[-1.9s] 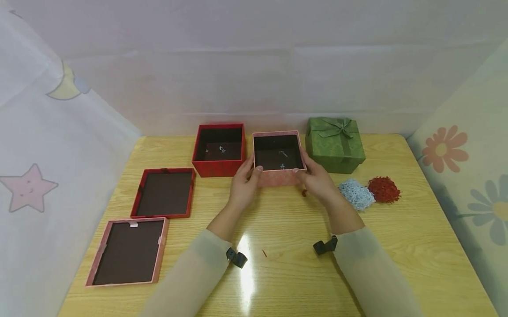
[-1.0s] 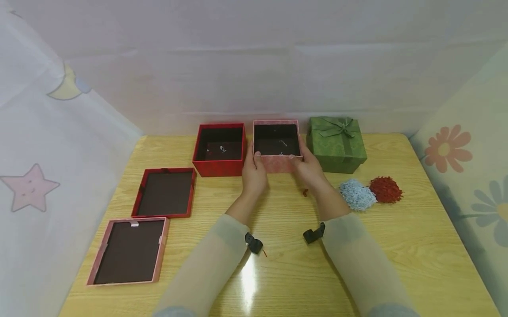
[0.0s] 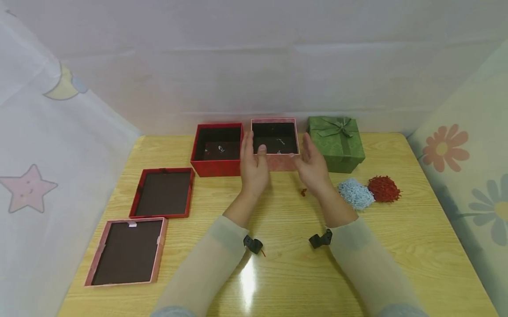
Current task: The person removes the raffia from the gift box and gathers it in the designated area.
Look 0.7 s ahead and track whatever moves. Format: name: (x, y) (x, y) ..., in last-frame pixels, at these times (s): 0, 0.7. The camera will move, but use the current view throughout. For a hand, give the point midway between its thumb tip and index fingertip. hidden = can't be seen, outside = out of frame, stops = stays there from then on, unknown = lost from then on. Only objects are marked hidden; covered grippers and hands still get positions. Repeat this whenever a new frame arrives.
left hand: (252, 136) (287, 145)
right hand: (293, 143) (326, 142)

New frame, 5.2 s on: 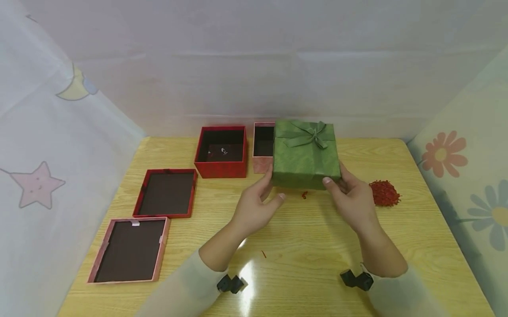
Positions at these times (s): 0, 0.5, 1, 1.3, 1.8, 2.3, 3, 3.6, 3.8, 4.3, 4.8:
green gift box base: (303, 180) (295, 191) (288, 206) (287, 215) (290, 222) stops
green lid with bow: (306, 150) (296, 158) (290, 173) (289, 183) (290, 192) (291, 194) (292, 191) (291, 187) (289, 186) (281, 177) (266, 176)
left hand: (272, 179) (261, 191) (255, 207) (255, 215) (258, 224) (260, 227) (260, 225) (258, 223) (255, 220) (246, 217) (230, 213)
right hand: (325, 167) (316, 178) (310, 193) (308, 203) (307, 211) (309, 212) (311, 210) (311, 206) (310, 204) (303, 198) (289, 194)

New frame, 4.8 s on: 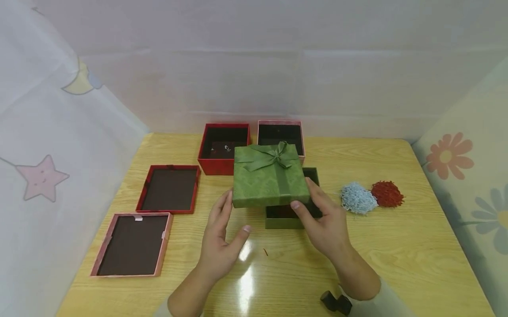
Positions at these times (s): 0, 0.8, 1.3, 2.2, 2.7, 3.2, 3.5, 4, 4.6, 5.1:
green lid with bow: (270, 174) (244, 186) (229, 190) (212, 208) (216, 214) (220, 220) (219, 221) (215, 219) stops
left hand: (233, 210) (206, 207) (189, 207) (174, 216) (190, 226) (195, 230) (194, 231) (191, 230) (188, 226) (198, 217)
right hand: (292, 192) (271, 199) (258, 204) (233, 227) (237, 228) (238, 230) (237, 230) (234, 229) (236, 231) (241, 225)

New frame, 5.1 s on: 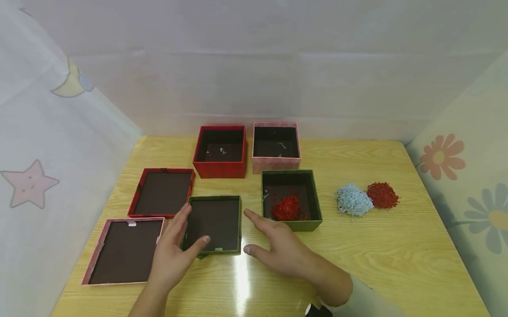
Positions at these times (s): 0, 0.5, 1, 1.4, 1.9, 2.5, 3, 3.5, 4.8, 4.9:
red raffia bundle: (287, 209) (287, 209) (287, 209) (287, 209) (287, 209) (276, 207) (275, 207) (278, 200) (317, 170) (325, 168)
left hand: (194, 222) (216, 215) (239, 212) (256, 211) (264, 206) stops
right hand: (238, 229) (248, 216) (267, 201) (274, 197) (268, 197) (264, 207) (264, 208) (271, 197) (316, 166) (322, 163)

